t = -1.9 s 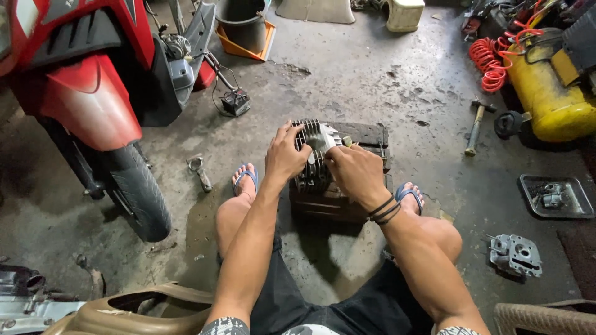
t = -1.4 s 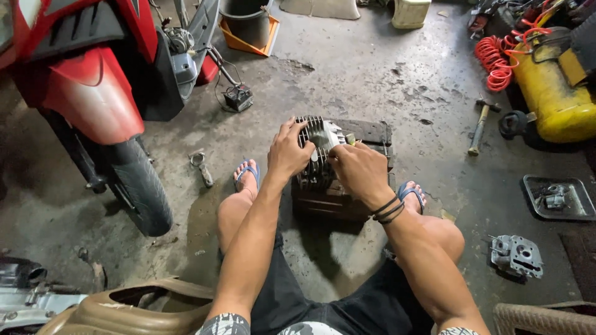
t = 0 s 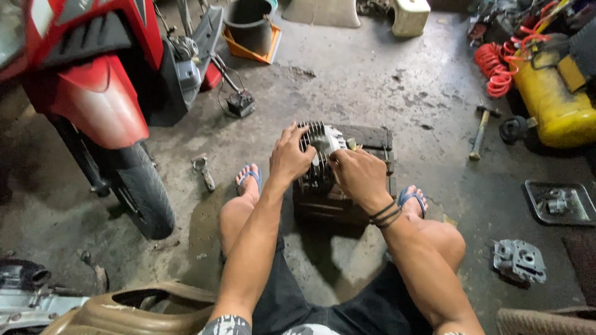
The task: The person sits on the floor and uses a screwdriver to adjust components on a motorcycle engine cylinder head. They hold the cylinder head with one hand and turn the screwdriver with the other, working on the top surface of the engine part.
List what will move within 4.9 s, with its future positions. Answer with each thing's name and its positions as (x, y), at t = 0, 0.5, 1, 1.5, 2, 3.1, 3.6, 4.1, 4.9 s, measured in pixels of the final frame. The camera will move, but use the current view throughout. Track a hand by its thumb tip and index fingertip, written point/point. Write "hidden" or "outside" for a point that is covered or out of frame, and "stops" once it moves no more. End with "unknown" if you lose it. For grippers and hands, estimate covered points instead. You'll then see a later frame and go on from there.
small metal screwdriver: hidden hidden hidden hidden (330, 176) (346, 172) (352, 173) (329, 170) hidden
right hand: (336, 163)/(336, 161) (337, 163)/(338, 159) (336, 163)/(336, 162) (337, 162)/(336, 159) (337, 184)/(336, 177) (350, 182)/(352, 176) (357, 176)/(357, 172) (331, 174)/(333, 169) (327, 163)/(333, 163)

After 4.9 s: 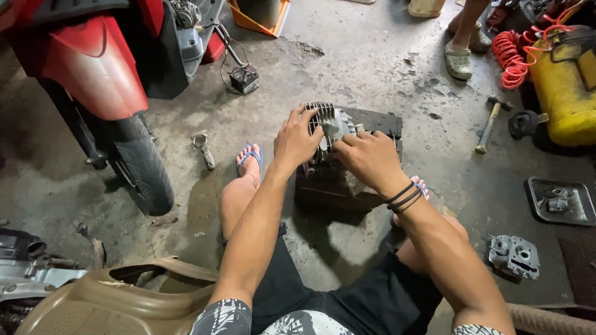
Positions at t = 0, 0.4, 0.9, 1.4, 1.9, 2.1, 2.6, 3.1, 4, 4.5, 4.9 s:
small metal screwdriver: hidden hidden hidden hidden hidden hidden (330, 166) (328, 178) (354, 164) (360, 164) (365, 168)
left hand: (319, 129)/(316, 110) (320, 130)/(317, 111) (318, 131)/(316, 112) (318, 130)/(316, 111) (319, 130)/(317, 110) (318, 131)/(317, 110) (318, 130)/(317, 110) (319, 130)/(318, 110) (356, 169)/(357, 154) (354, 166)/(357, 160) (359, 167)/(358, 165)
right hand: (336, 148)/(343, 149) (337, 146)/(338, 144) (329, 141)/(333, 141) (333, 143)/(335, 144) (335, 143)/(340, 138) (333, 146)/(338, 147) (330, 172)/(337, 169) (327, 184)/(330, 183) (363, 170)/(363, 166) (368, 170)/(366, 168) (372, 169)/(370, 172)

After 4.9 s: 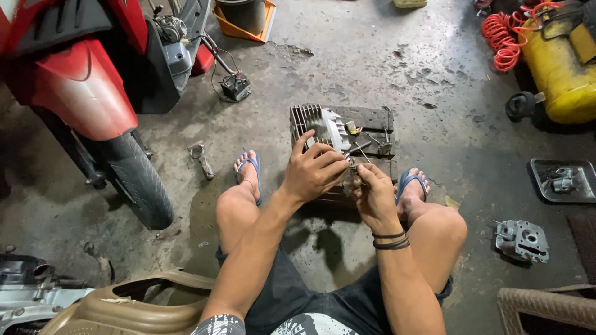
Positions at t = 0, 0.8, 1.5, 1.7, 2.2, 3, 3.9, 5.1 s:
small metal screwdriver: (353, 167) (350, 164) (351, 166) (351, 167) (351, 167) (347, 169) (325, 159) (321, 167)
left hand: (346, 166)/(345, 164) (346, 167)/(343, 161) (349, 166)/(346, 162) (349, 167)/(344, 164) (346, 167)/(344, 164) (344, 172)/(343, 169) (300, 132)/(296, 123) (307, 141)/(305, 135)
right hand: (361, 167)/(359, 170) (350, 170)/(353, 165) (353, 172)/(356, 171) (354, 173)/(356, 172) (353, 174)/(356, 173) (348, 173)/(350, 170) (327, 158)/(330, 158) (318, 168)/(324, 169)

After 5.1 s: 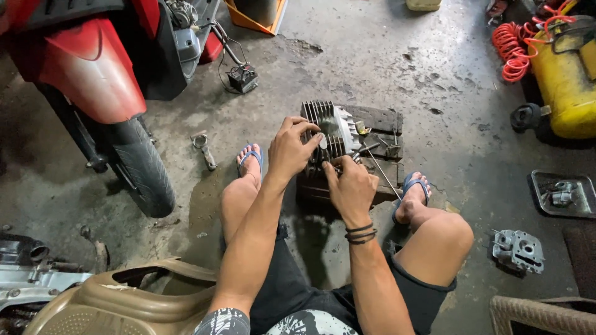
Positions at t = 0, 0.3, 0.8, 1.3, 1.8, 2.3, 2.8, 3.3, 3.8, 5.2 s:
left hand: (320, 138)/(319, 132) (320, 139)/(319, 133) (320, 139)/(319, 135) (321, 140)/(319, 135) (320, 138)/(318, 135) (325, 128)/(314, 109) (322, 128)/(315, 112) (320, 130)/(317, 114) stops
right hand: (329, 165)/(335, 167) (331, 166)/(335, 163) (331, 143)/(337, 140) (330, 142)/(332, 143) (335, 151)/(338, 150) (330, 154)/(337, 149) stops

